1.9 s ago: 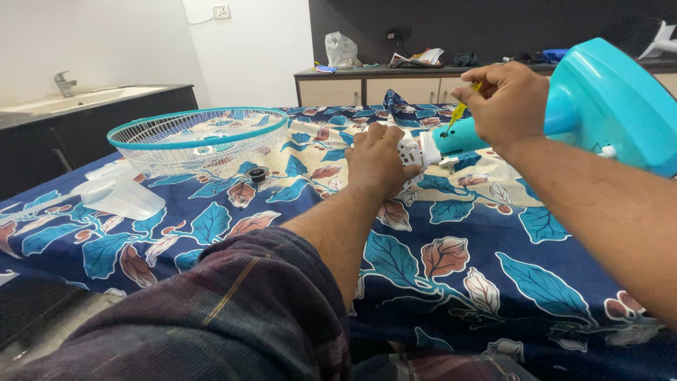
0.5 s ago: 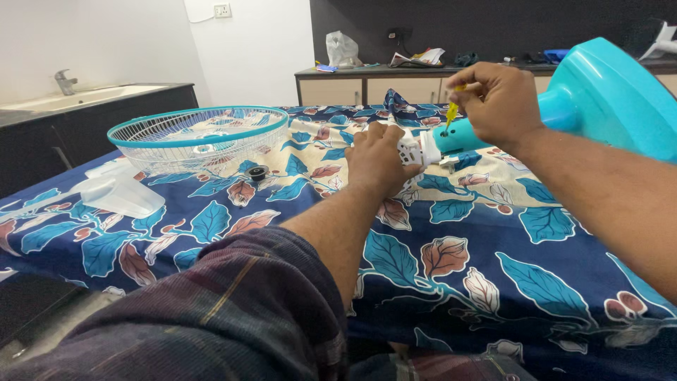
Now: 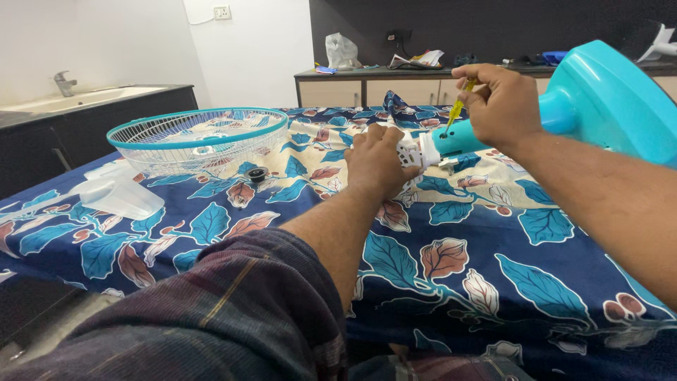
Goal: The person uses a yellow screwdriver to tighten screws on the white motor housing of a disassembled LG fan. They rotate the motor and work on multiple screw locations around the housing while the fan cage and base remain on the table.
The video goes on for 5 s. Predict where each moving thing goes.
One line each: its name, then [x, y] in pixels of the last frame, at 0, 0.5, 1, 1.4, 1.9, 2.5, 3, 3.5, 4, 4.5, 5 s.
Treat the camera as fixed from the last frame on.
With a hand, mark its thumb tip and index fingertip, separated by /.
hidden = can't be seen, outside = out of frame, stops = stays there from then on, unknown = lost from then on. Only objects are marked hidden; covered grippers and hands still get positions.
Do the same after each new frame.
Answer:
yellow screwdriver: [458, 106] [449, 109] [467, 106] [538, 197] [528, 203] [527, 202] [526, 200] [526, 200] [527, 201] [491, 124] [462, 101]
turquoise fan stand with white motor: [550, 112] [550, 112] [550, 112] [535, 117] [524, 117] [523, 116] [526, 115] [524, 116] [524, 117] [505, 127] [479, 129]
left hand: [419, 173]/[400, 137] [419, 174]/[398, 138] [417, 174]/[399, 137] [463, 141]/[446, 123] [450, 139]/[451, 139] [451, 144]/[448, 141] [447, 143]/[449, 143] stops
right hand: [458, 96]/[456, 76] [447, 98]/[440, 69] [472, 92]/[467, 81] [539, 157]/[531, 156] [519, 168]/[517, 164] [517, 166]/[515, 162] [516, 165]/[514, 162] [515, 166]/[513, 162] [521, 164]/[513, 160] [505, 100]/[516, 85] [463, 86]/[474, 68]

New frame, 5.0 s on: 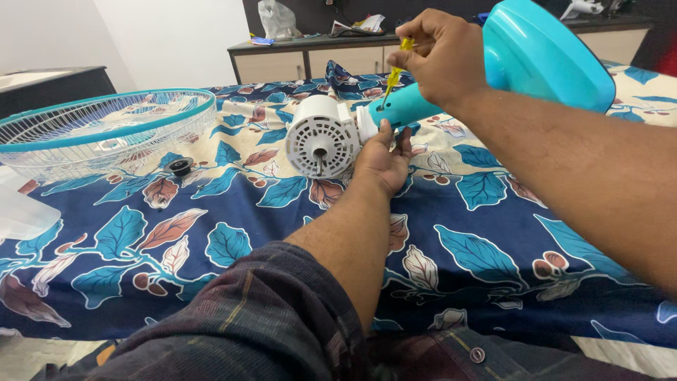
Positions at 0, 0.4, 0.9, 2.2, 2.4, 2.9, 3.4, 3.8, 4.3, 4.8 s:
yellow screwdriver: [395, 74] [386, 76] [392, 78] [392, 78] [396, 75] [395, 73] [393, 79] [397, 78] [392, 77] [415, 79]
right hand: [393, 57]/[402, 36] [379, 68]/[383, 44] [390, 65]/[389, 45] [393, 65]/[394, 51] [399, 62]/[396, 33] [399, 58]/[400, 39] [394, 65]/[397, 50] [396, 66]/[394, 46] [392, 59]/[392, 46] [431, 60]/[435, 48]

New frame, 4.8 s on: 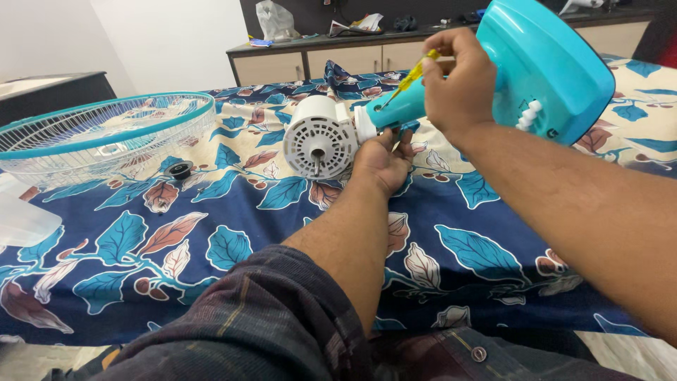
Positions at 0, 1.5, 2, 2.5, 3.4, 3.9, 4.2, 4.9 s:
yellow screwdriver: [410, 77] [422, 106] [398, 70] [394, 69] [386, 74] stops
left hand: [388, 129]/[395, 123] [363, 115]/[388, 117] [367, 115]/[389, 117] stops
right hand: [426, 59]/[429, 46] [430, 81]/[446, 67] [400, 51]/[420, 30] [392, 49]/[411, 33] [389, 56]/[393, 38] [392, 57]/[393, 37] [391, 58]/[395, 44] [395, 59]/[396, 42]

